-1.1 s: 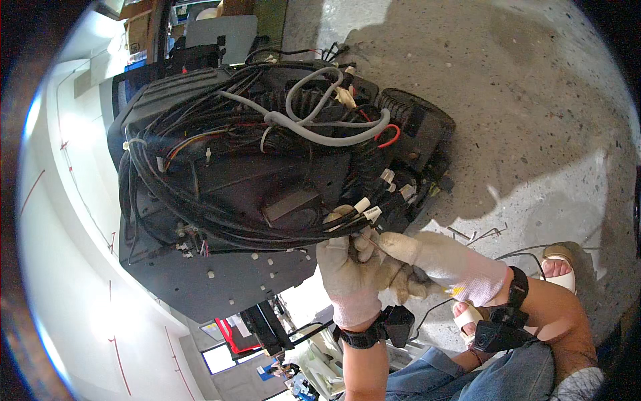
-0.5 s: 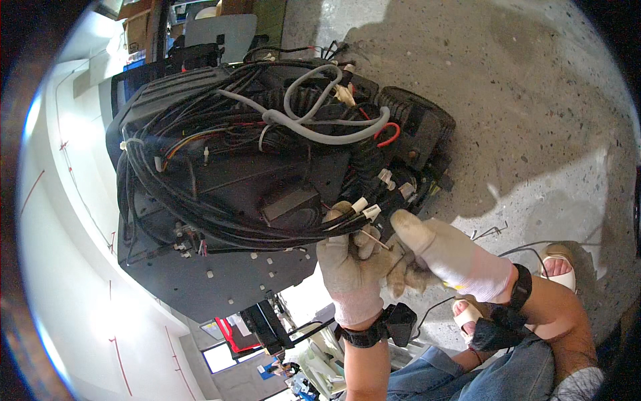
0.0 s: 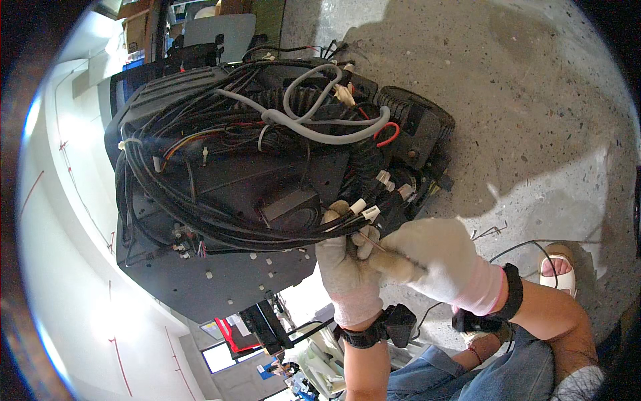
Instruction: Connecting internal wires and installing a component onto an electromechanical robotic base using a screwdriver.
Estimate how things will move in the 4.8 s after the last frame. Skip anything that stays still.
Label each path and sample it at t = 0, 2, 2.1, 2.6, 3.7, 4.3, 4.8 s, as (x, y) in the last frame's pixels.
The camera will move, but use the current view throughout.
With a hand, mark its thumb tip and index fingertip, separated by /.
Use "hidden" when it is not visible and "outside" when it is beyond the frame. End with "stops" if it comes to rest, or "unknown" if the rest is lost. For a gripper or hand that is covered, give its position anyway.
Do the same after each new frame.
right hand: (374, 266)/(388, 249) (377, 265)/(397, 255) (387, 230)/(390, 258) (377, 265)/(394, 253) (373, 268)/(399, 258) (382, 259)/(401, 260) (380, 255)/(382, 276)

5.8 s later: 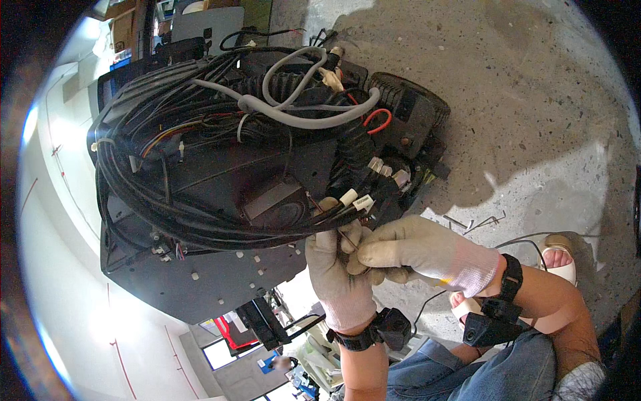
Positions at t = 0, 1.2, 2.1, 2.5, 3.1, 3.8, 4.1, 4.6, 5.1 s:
thin metal hex key: (340, 231) (344, 239) (483, 158) (504, 156) stops
black module with red face: (274, 203) (294, 228) (343, 246) (345, 247) (379, 238) (396, 240) (398, 239) (404, 231) (407, 230)
left hand: (315, 223)/(330, 201) (264, 247)/(294, 208) (313, 260)/(362, 217) (320, 275)/(357, 220) (406, 259)/(340, 231) (398, 260)/(350, 248) (349, 235)/(346, 217) (366, 235)/(370, 218) (363, 229)/(371, 210)
right hand: (363, 255)/(358, 274) (370, 262)/(376, 251) (486, 175)/(487, 165) (448, 189)/(438, 170) (381, 210)/(356, 208) (391, 222)/(370, 205) (398, 226)/(379, 215) (409, 187)/(379, 195) (415, 179)/(384, 192)

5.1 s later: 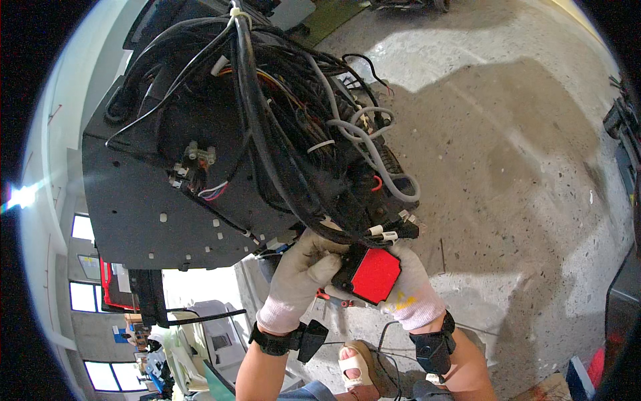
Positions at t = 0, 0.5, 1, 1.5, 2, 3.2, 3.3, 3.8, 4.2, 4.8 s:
black module with red face: (369, 274) (365, 272) (375, 262) (371, 247) (369, 232) (383, 248) (380, 246) (392, 210) (394, 212) (366, 209)
left hand: (342, 258)/(341, 247) (331, 254)/(342, 244) (344, 246)/(353, 249) (344, 239)/(354, 224) (334, 237)/(348, 217) (352, 241)/(365, 223) (352, 240)/(362, 222) (408, 353)/(440, 314) (405, 364)/(430, 355) (406, 359)/(441, 344)
right hand: (387, 240)/(361, 238) (386, 234)/(363, 233) (411, 244)/(369, 233) (376, 249)/(368, 234) (373, 266)/(389, 192) (377, 279)/(403, 208) (373, 279)/(396, 208) (381, 239)/(399, 188) (387, 238)/(401, 179) (367, 210)/(367, 199)

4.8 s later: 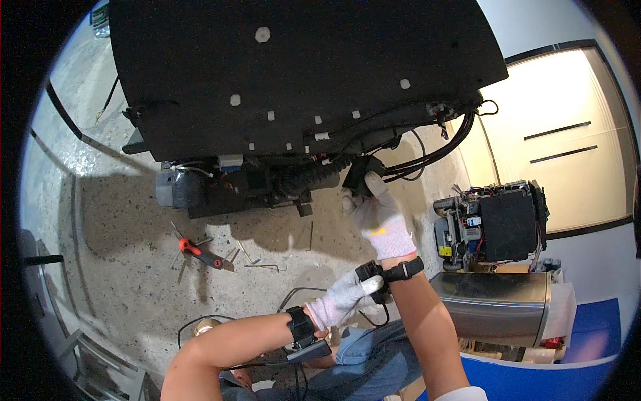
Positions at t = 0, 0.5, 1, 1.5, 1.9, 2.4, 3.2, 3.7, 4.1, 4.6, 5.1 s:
black module with red face: (363, 175) (365, 203) (361, 203) (353, 201) (351, 198) (334, 200) (351, 190) (337, 198) (348, 200) (359, 207) (356, 207)
left hand: (380, 281)/(389, 273) (322, 195)/(322, 186) (344, 195)/(345, 192) (342, 190)/(341, 186) (337, 192)/(337, 186) (422, 290)/(428, 275) (401, 253)/(413, 223) (404, 291)/(421, 275) (397, 269)/(414, 243) (342, 202)/(343, 192) (339, 199)/(340, 192)
right hand: (369, 177)/(364, 170) (356, 224)/(374, 186) (355, 225)/(370, 186) (347, 222)/(362, 186) (342, 220)/(362, 182) (334, 221)/(351, 177) (366, 219)/(354, 203) (334, 229)/(357, 208) (356, 221)/(351, 215) (349, 230)/(362, 191) (346, 231)/(364, 191)

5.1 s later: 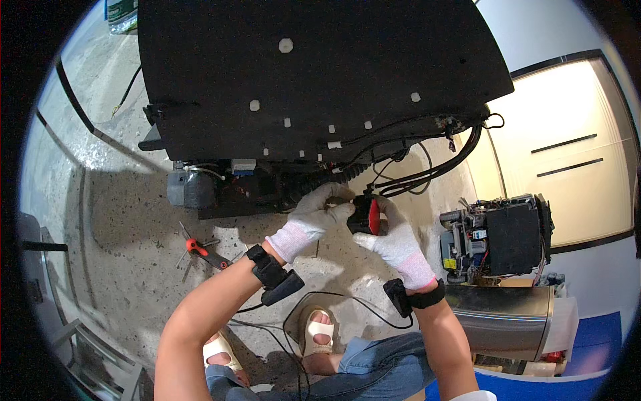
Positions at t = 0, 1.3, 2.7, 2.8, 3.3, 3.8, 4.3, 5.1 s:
black module with red face: (366, 216) (370, 217) (370, 217) (374, 212) (377, 208) (371, 206) (379, 207) (379, 234)
left hand: (349, 207)/(350, 200) (358, 203)/(359, 201) (357, 203)/(363, 198) (345, 189)/(359, 189) (263, 253)/(272, 245) (135, 237)/(146, 233) (136, 225)/(144, 218) (257, 231)/(265, 224)
right hand: (354, 238)/(374, 200) (360, 239)/(381, 199) (358, 238)/(375, 206) (362, 235)/(380, 202) (369, 230)/(387, 194) (363, 230)/(374, 195) (409, 194)/(381, 190) (402, 229)/(374, 218)

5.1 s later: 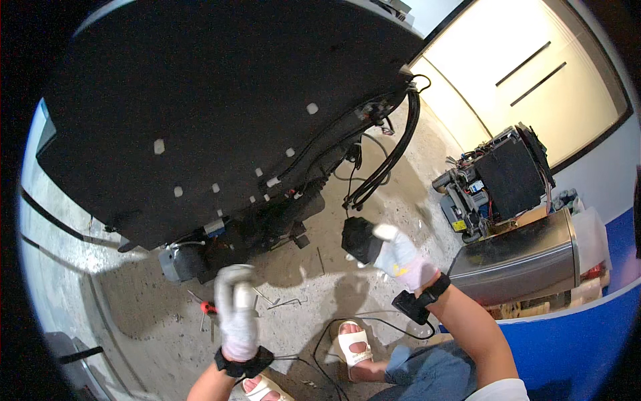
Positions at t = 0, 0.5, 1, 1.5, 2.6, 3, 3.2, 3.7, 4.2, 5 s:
black module with red face: (362, 240) (313, 275) (279, 299) (279, 305) (340, 284) (337, 295) (334, 294) (324, 287) (304, 249) (302, 266)
black cable bundle with white-tagged connectors: (399, 148) (399, 148) (394, 144) (392, 138) (403, 149) (403, 149) (403, 149) (391, 144) (391, 143) (376, 144)
left hand: (244, 285)/(249, 275) (312, 243)/(318, 237) (273, 263)/(282, 267) (261, 264)/(267, 272) (339, 250)/(336, 257) (336, 264)/(336, 270) (332, 263)/(334, 271) (319, 256)/(318, 256) (276, 206)/(281, 207) (276, 225)/(282, 223)
right hand: (381, 228)/(352, 226) (304, 290)/(317, 254) (331, 218)/(319, 213) (371, 180)/(358, 174) (385, 191)/(374, 179) (385, 196)/(369, 174) (382, 196)/(368, 175) (388, 193)/(380, 175) (392, 192)/(380, 177) (373, 200)/(366, 190)

